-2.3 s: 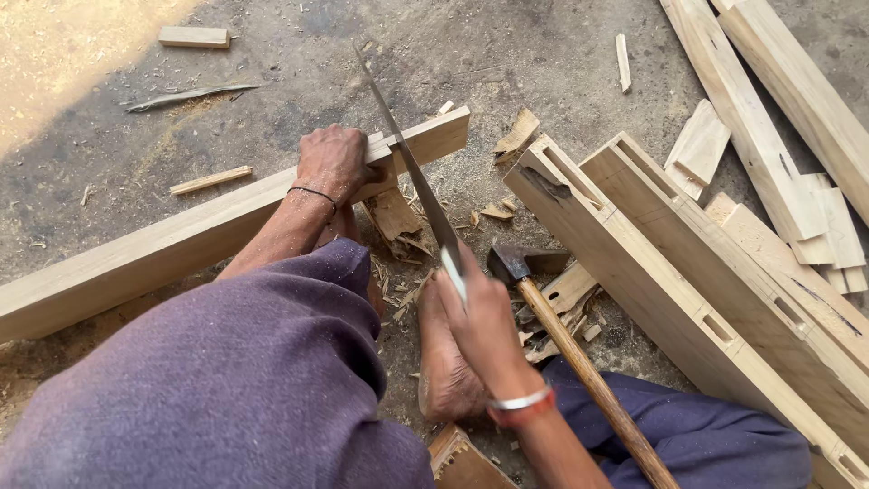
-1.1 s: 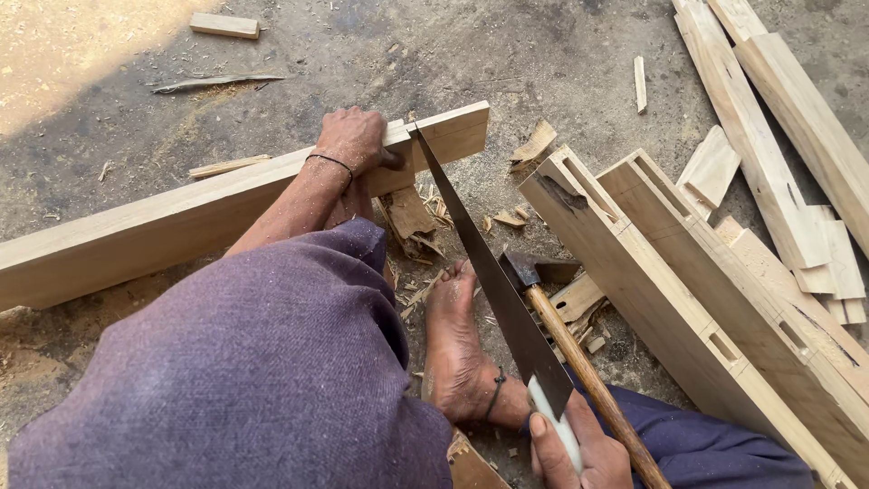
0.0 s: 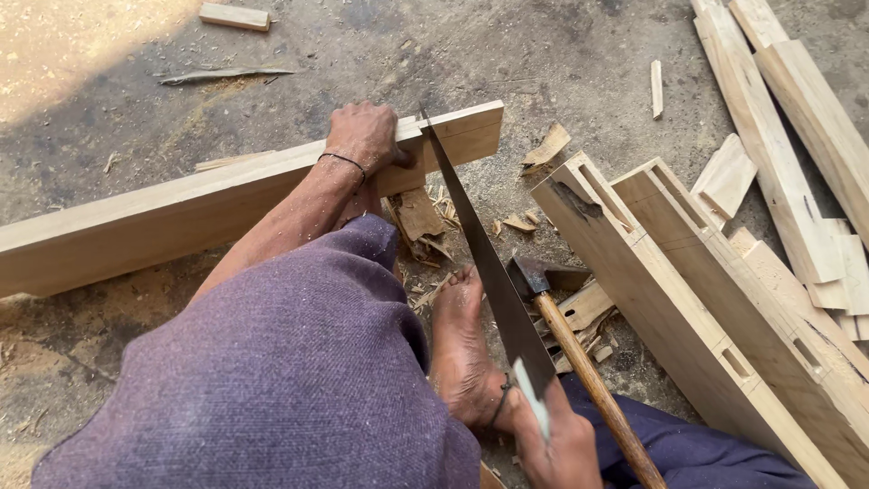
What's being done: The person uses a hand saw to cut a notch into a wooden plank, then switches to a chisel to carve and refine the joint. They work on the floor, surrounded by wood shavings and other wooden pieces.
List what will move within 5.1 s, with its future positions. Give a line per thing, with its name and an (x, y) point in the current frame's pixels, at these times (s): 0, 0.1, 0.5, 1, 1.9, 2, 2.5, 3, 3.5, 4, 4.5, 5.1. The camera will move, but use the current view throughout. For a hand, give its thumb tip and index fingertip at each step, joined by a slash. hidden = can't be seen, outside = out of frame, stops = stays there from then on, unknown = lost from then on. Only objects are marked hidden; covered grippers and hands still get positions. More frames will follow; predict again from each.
hand saw with white handle: (500, 292) (503, 297) (468, 246) (451, 189) (471, 322) (479, 325) (439, 250) (538, 326) (524, 326) (530, 313) (521, 314) (524, 292)
wooden plank with tenon: (204, 215) (204, 213) (210, 210) (201, 204) (201, 194) (196, 194) (201, 187) stops
left hand: (416, 170)/(378, 146) (414, 170)/(378, 148) (411, 169)/(378, 142) (405, 170)/(370, 144) (389, 168)/(352, 142) stops
right hand: (513, 386)/(526, 349) (519, 403)/(533, 366) (482, 317)/(493, 278) (453, 241)/(457, 215) (485, 407)/(501, 362) (494, 426)/(512, 376) (458, 353)/(496, 294) (542, 448)/(524, 427) (533, 427)/(505, 416) (535, 420)/(503, 412) (525, 421)/(498, 416) (526, 383)/(497, 389)

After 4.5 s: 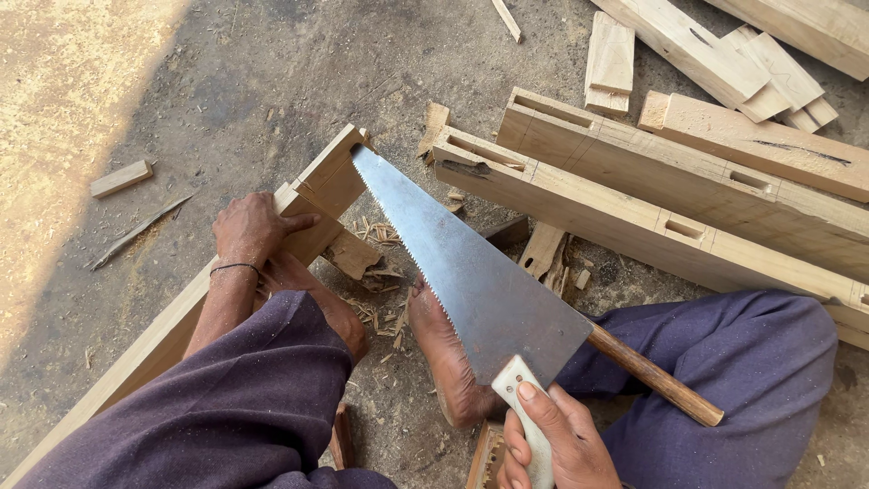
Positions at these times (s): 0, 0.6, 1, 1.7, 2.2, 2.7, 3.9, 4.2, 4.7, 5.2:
hand saw with white handle: (478, 288) (463, 270) (404, 228) (419, 251) (409, 239) (491, 180) hidden hidden hidden hidden
wooden plank with tenon: (170, 333) (169, 334) (167, 330) (170, 331) (167, 328) (170, 325) (311, 233) (227, 339) (215, 363) (220, 349)
left hand: (320, 224)/(274, 226) (321, 223)/(276, 224) (320, 225)/(275, 220) (320, 224)/(274, 221) (321, 222)/(273, 220) (322, 223)/(274, 222) (328, 243)/(298, 237) (343, 264)/(319, 246) (348, 270)/(321, 244) (336, 277)/(309, 247)
right hand: (526, 381)/(508, 387) (502, 349)/(489, 366) (433, 275)/(426, 292) (457, 309)/(453, 323) (433, 290)/(428, 307) (546, 293)/(522, 309) (535, 323)/(520, 346) (506, 324)/(497, 340) (531, 333)/(525, 341) (591, 364)/(584, 359)

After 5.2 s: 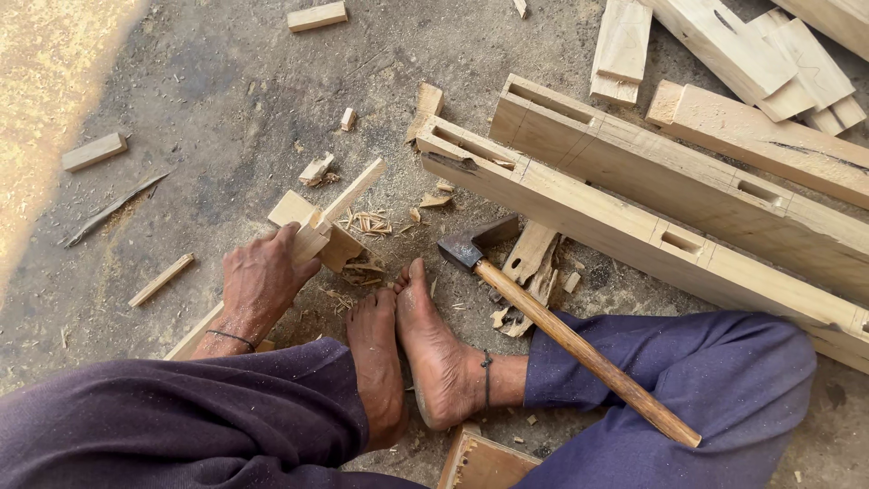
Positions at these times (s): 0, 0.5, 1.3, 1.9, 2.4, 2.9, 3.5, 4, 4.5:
wooden plank with tenon: (200, 334) (174, 327) (179, 330) (224, 286) (260, 251) (165, 362) stops
wooden-handled hammer: (569, 341) (546, 316) (553, 320) (511, 291) (546, 261) (529, 264) stops
wooden-handled chisel: hidden hidden hidden hidden hidden hidden (332, 397) (335, 441) (298, 402)
left hand: (320, 265)/(293, 233) (306, 256)/(280, 243) (303, 264)/(271, 254) unknown
right hand: (572, 369)/(567, 362) (599, 370)/(608, 349) (590, 370)/(602, 341) (553, 330)/(554, 314) (572, 277)/(574, 252) (496, 187)/(468, 127) (427, 315)/(450, 319) (420, 318)/(456, 341) (418, 319)/(444, 344)

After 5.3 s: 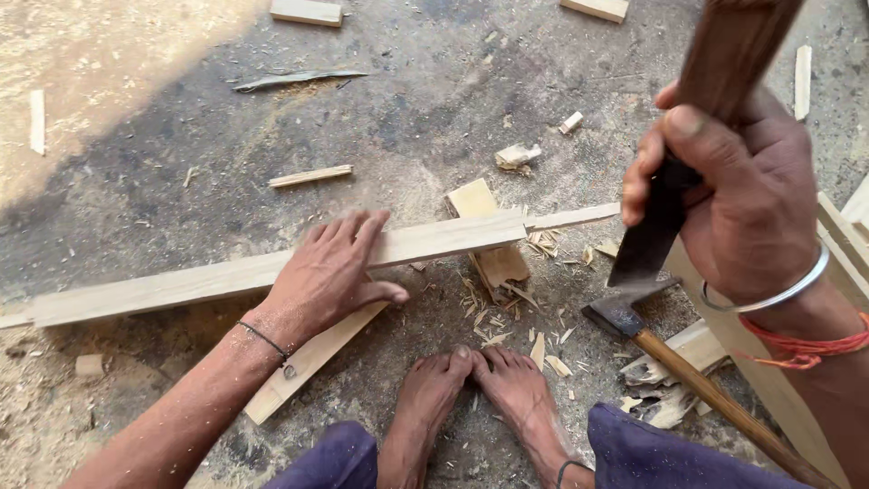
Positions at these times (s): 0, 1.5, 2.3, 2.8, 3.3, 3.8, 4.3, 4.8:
wooden plank with tenon: (278, 269) (281, 342) (287, 338) stops
wooden-handled chisel: (686, 149) (615, 162) (570, 171) (547, 145) (578, 151) (562, 150) (533, 147) (590, 145)
left hand: (413, 277)/(370, 215) (434, 282)/(387, 267) (443, 271)/(399, 250) stops
right hand: (660, 107)/(637, 106) (654, 172)/(582, 171) (635, 142)/(566, 153) (618, 126)/(552, 130) (622, 146)/(553, 140) (609, 154)/(552, 146) (607, 133)/(541, 144) (611, 131)/(548, 129)

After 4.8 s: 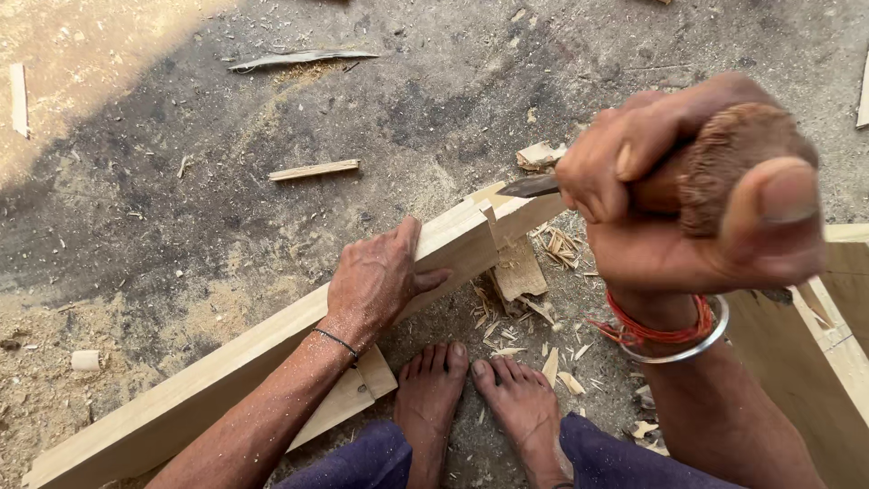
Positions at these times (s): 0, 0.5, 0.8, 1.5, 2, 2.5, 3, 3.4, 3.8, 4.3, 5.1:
wooden plank with tenon: (289, 337) (290, 338) (288, 339) (290, 338) (290, 345) (294, 343) (296, 341) (297, 336) (299, 331) (344, 357) (359, 360)
wooden-handled chisel: (645, 183) (540, 191) (568, 181) (577, 173) (652, 192) (529, 194) (766, 154) (629, 146) (623, 167) (772, 261) (640, 297)
left hand: (449, 276)/(402, 253) (450, 276)/(405, 253) (451, 276)/(404, 255) (451, 276)/(405, 252) (453, 279)/(406, 255) (452, 281)/(405, 257) (452, 279)/(405, 256) (448, 280)/(401, 254) (447, 279)/(399, 256) (449, 307)/(442, 278) (461, 366)/(466, 301)
right hand: (676, 173)/(592, 156) (607, 171)/(548, 148) (648, 188)/(577, 162) (659, 172)/(588, 167) (668, 183)/(591, 171) (607, 170)/(555, 173) outside/(814, 180) (740, 97)/(647, 131) (689, 118)/(625, 144) outside/(805, 195) (591, 267)/(589, 247)

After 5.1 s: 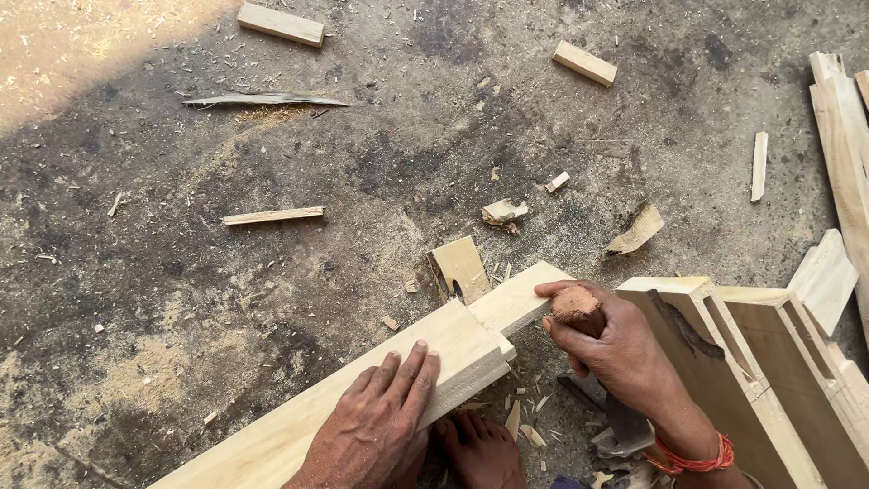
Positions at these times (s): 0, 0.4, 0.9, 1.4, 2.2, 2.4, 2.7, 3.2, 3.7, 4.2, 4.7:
wooden plank with tenon: (312, 421) (322, 399) (343, 392) (353, 387) (344, 351) (344, 343) (343, 334) (327, 373) (309, 400) (331, 392) (328, 401)
wooden-handled chisel: (597, 356) (568, 346) (640, 352) (653, 348) (587, 328) (560, 265) (551, 234) stops
left hand: (421, 422)/(428, 353) (394, 443)/(417, 361) (376, 441)/(402, 356) (377, 438)/(399, 349) (337, 384)/(330, 323) (335, 373)/(326, 316) (359, 347)/(330, 305) (295, 355)/(269, 337) (222, 328)/(224, 364) (247, 397)/(257, 366) (237, 403)/(237, 361)
right hand: (549, 322)/(546, 302) (531, 355)/(524, 308) (589, 317)/(580, 289) (619, 299)/(604, 281) (574, 251)/(578, 240) (547, 199)/(576, 187) (547, 235)/(526, 202) (532, 271)/(520, 266) (596, 274)/(580, 278) (579, 291)/(568, 298) (571, 297)/(559, 298)

